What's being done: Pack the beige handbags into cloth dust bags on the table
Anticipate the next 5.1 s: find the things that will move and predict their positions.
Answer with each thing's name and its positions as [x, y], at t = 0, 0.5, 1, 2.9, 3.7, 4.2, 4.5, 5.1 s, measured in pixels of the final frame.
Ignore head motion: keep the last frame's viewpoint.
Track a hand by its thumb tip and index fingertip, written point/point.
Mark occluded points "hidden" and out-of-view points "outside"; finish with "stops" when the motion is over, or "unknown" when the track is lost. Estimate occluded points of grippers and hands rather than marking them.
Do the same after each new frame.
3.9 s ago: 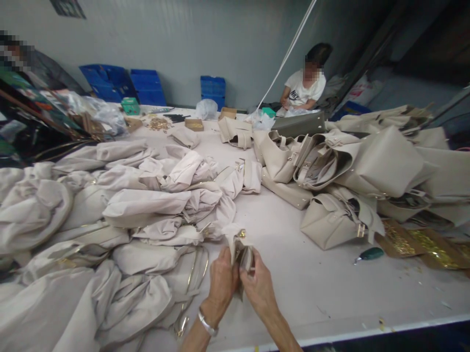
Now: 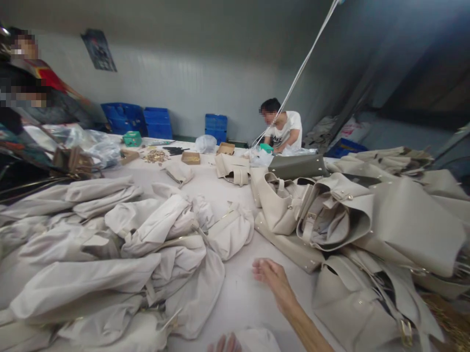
beige zippered fabric pouch: [231, 233] [227, 228] [267, 259] outside hidden hidden hidden hidden
beige zippered fabric pouch: hidden hidden [235, 228] [234, 223] outside outside stops
beige zippered fabric pouch: [198, 295] [198, 295] [198, 295] [198, 295] [198, 295] [199, 289] [210, 295] [242, 312]
right hand: [260, 261]/[256, 265] [238, 220]/[236, 220] [289, 264]/[289, 258] [241, 207]/[242, 207] outside outside outside/[238, 329] [280, 290]/[271, 278]

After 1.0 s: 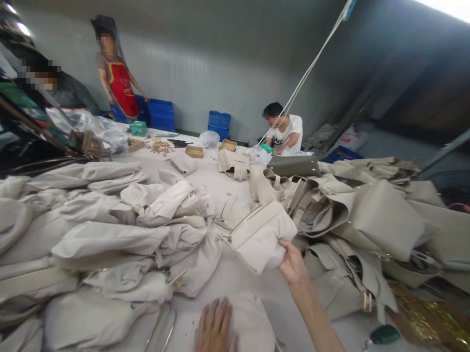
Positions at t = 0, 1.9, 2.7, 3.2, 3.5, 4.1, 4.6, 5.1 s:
beige zippered fabric pouch: [261, 237] [247, 315] hidden hidden hidden hidden hidden hidden
beige zippered fabric pouch: [235, 210] [234, 206] [230, 341] [234, 344] stops
beige zippered fabric pouch: [201, 266] [201, 266] [201, 266] [200, 259] [210, 263] [238, 271] [233, 313] [276, 234]
left hand: [225, 330]/[231, 308] [243, 327]/[243, 303] [186, 346]/[191, 317] [195, 274]/[194, 279] unknown
right hand: [278, 240]/[278, 236] [241, 195]/[242, 196] outside/[252, 348] outside/[211, 333] [239, 308]/[232, 290] [269, 257]/[262, 250] [260, 269]/[256, 263] [282, 213]/[281, 224]

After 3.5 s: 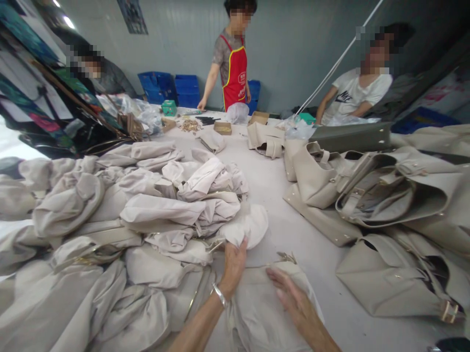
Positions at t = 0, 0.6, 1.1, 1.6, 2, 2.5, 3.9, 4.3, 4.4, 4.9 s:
beige zippered fabric pouch: [247, 240] [278, 254] [274, 290] [354, 224] [270, 297] [271, 297] [309, 250] [282, 306] [281, 307] [284, 301]
right hand: [278, 287]/[269, 269] [318, 246]/[306, 237] [309, 259]/[302, 251] [391, 204]/[387, 221] [237, 286]/[232, 279] [269, 319]/[258, 284] unknown

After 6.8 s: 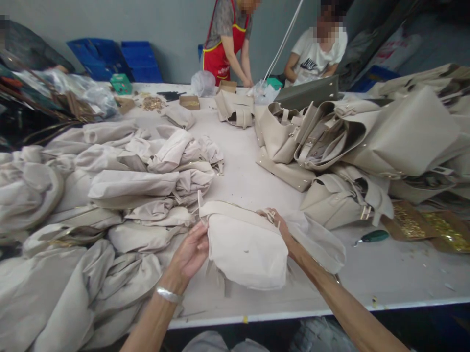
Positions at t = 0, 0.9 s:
beige zippered fabric pouch: [246, 249] [245, 239]
left hand: [212, 223]/[207, 222] [206, 251]/[220, 243]
right hand: [258, 216]/[257, 213] [282, 256]/[268, 252]

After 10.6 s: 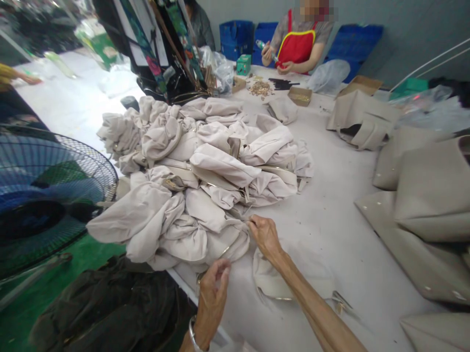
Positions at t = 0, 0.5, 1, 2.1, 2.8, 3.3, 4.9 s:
beige fabric pouch with gold zipper: [228, 242] [225, 241] [231, 218] [264, 258] [293, 280] [288, 260] [305, 263]
beige fabric pouch with gold zipper: [205, 209] [205, 209] [205, 209] [205, 209] [205, 209] [205, 209] [211, 250]
left hand: [227, 268]/[230, 263] [232, 264]/[236, 248] [241, 248]/[240, 241] [246, 254]/[245, 250] [315, 332]/outside [281, 274]/[281, 246] unknown
right hand: [248, 222]/[248, 230] [249, 232]/[249, 224] [236, 231]/[239, 240] [276, 218]/[270, 231] [269, 246]/[273, 251] [296, 262]/[290, 242] [216, 219]/[211, 213]

